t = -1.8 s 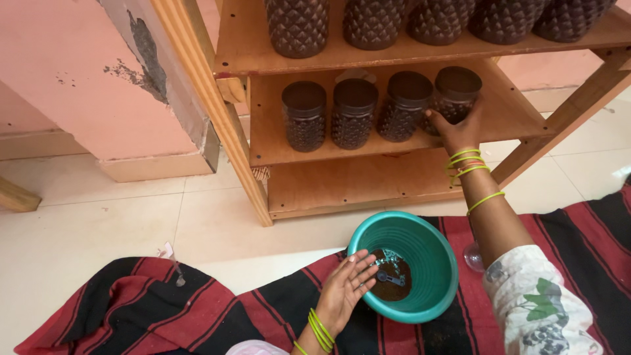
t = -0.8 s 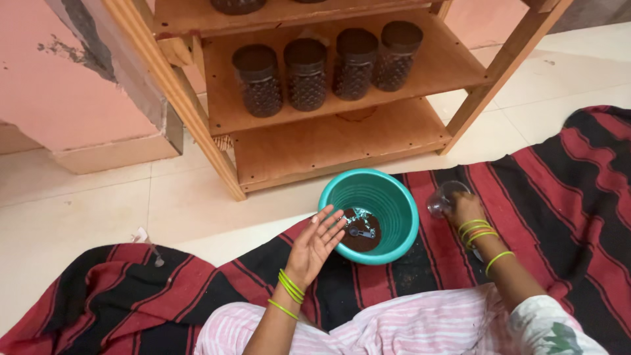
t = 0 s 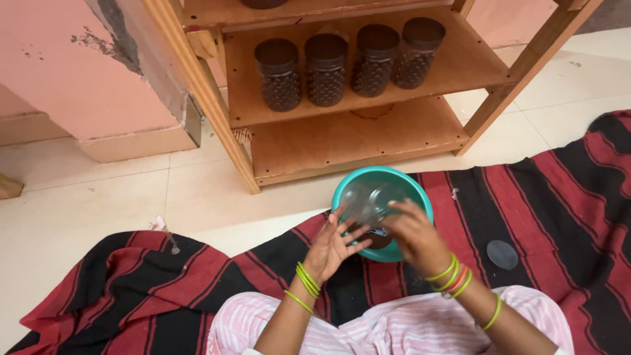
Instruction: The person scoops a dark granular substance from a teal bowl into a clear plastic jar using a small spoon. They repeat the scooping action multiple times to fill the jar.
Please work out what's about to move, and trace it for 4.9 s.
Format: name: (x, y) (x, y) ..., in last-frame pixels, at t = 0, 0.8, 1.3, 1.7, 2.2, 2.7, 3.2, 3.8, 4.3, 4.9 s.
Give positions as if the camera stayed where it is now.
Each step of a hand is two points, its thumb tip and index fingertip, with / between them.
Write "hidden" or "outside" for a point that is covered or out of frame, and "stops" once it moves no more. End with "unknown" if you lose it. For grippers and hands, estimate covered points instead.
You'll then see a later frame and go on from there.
clear textured plastic jar: (370, 204) (346, 222) (351, 226) (352, 227) (349, 226) stops
teal plastic bowl: (383, 213) (383, 213) (391, 234) stops
right hand: (394, 232)/(384, 222) (372, 278)/(363, 261) (391, 237)/(387, 234) (378, 231)/(380, 230) (391, 222)/(387, 217) (379, 221)/(374, 213) (378, 217)/(377, 210) (378, 218)/(378, 213) (378, 217)/(374, 208) (380, 212)/(378, 206)

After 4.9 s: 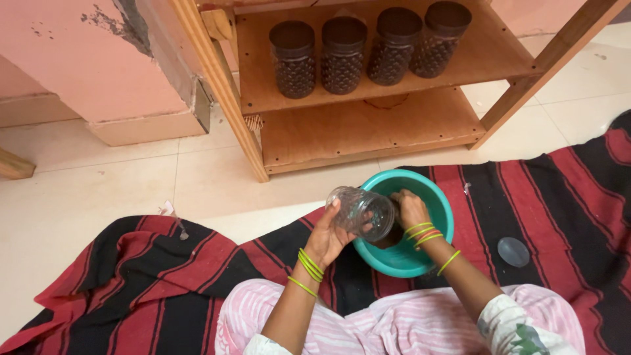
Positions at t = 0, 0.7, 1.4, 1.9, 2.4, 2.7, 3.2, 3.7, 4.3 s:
left hand: (335, 200)/(358, 195) (335, 200)/(358, 195) (335, 201)/(358, 196) (336, 203)/(358, 197) (339, 204)/(361, 200) (340, 206)/(361, 201) stops
right hand: (393, 204)/(391, 198) (395, 210)/(391, 200) (392, 209)/(389, 203) (385, 212)/(382, 207) (406, 224)/(407, 225) (417, 213)/(417, 216) (412, 218)/(412, 218) (410, 220)/(409, 219) (413, 215)/(414, 216)

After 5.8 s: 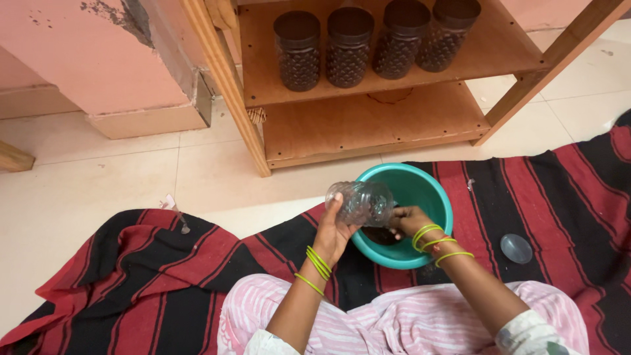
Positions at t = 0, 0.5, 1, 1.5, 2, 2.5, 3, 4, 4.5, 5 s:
clear textured plastic jar: (361, 204) (345, 197) (367, 199) (355, 195) (349, 195) (352, 197) (351, 196) (359, 197) (351, 196) (352, 197)
small plastic spoon: hidden (407, 208) (395, 196) (409, 175) (406, 192) (403, 205) (401, 216) (397, 189) hidden hidden
left hand: (336, 196)/(353, 192) (323, 193)/(338, 186) (340, 202)/(365, 192) (328, 195)/(355, 189) (324, 194)/(350, 190) (329, 196)/(352, 191) (327, 194)/(347, 188) (335, 194)/(358, 190) (326, 193)/(350, 191) (327, 194)/(352, 192)
right hand: (387, 220)/(384, 221) (420, 215)/(414, 211) (412, 212)/(402, 197) (427, 189)/(423, 178) (385, 208)/(378, 202) (390, 232)/(380, 227) (413, 211)/(406, 208) (423, 198)/(415, 187) (391, 207)/(385, 205) (399, 208)/(398, 209)

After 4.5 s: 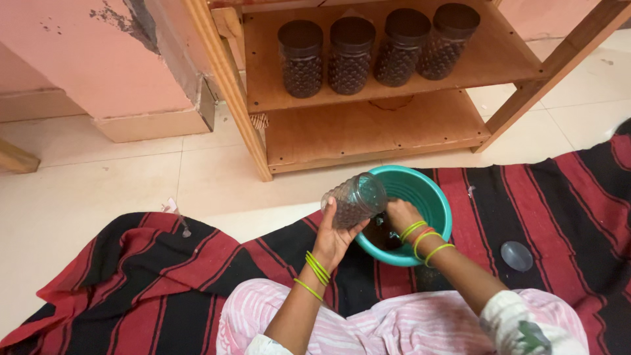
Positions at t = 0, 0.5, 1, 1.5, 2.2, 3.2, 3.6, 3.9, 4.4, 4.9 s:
clear textured plastic jar: (354, 201) (355, 202) (356, 203) (357, 203) (362, 205) (355, 202) (360, 206) (365, 211) (373, 218) (375, 220)
teal plastic bowl: (401, 216) (401, 216) (401, 216) (401, 216) (401, 216) (401, 216) (401, 216) (407, 223) (414, 231) (415, 231)
left hand: (329, 198)/(353, 196) (330, 199)/(355, 197) (331, 200)/(354, 197) (332, 201)/(356, 198) (342, 201)/(361, 197) (327, 199)/(351, 195) (335, 202)/(358, 199) (341, 205)/(361, 201) (352, 211)/(367, 204) (354, 213)/(369, 206)
right hand: (393, 212)/(388, 210) (402, 213)/(400, 214) (382, 229)/(382, 228) (386, 210)/(383, 210) (435, 189)/(426, 181) (390, 209)/(386, 205) (380, 214)/(377, 213) (384, 231)/(371, 221) (404, 234)/(393, 231) (391, 232)/(385, 226)

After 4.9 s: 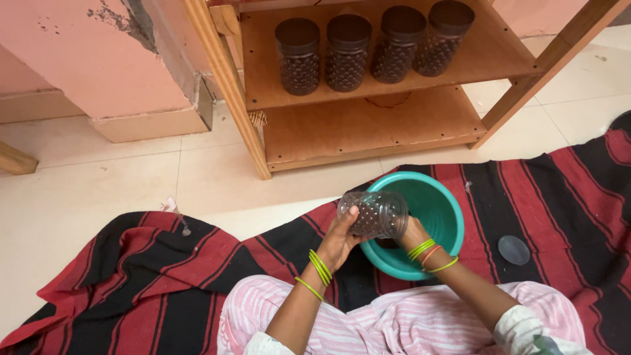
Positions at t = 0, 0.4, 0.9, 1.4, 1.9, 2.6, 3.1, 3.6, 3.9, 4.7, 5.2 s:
small plastic spoon: hidden hidden hidden hidden hidden hidden (427, 191) (398, 207) (415, 199) hidden hidden
right hand: (389, 228)/(382, 223) (392, 228)/(386, 224) (402, 234)/(392, 233) (410, 235)/(406, 236) (404, 235)/(404, 236) (409, 220)/(403, 217) (452, 191)/(440, 187) (421, 228)/(401, 213) (437, 207)/(430, 193) (390, 232)/(378, 228) (406, 231)/(405, 232)

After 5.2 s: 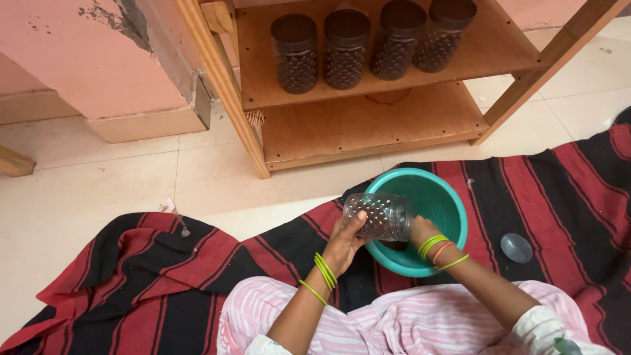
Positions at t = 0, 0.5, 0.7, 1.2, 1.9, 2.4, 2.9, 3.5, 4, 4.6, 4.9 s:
right hand: (408, 231)/(407, 232) (391, 225)/(388, 222) (404, 224)/(396, 219) (451, 203)/(438, 195) (449, 203)/(447, 192) (387, 225)/(384, 217) (388, 233)/(378, 224) (389, 229)/(385, 221) (388, 231)/(382, 225) (382, 236)/(371, 226) (394, 233)/(379, 225)

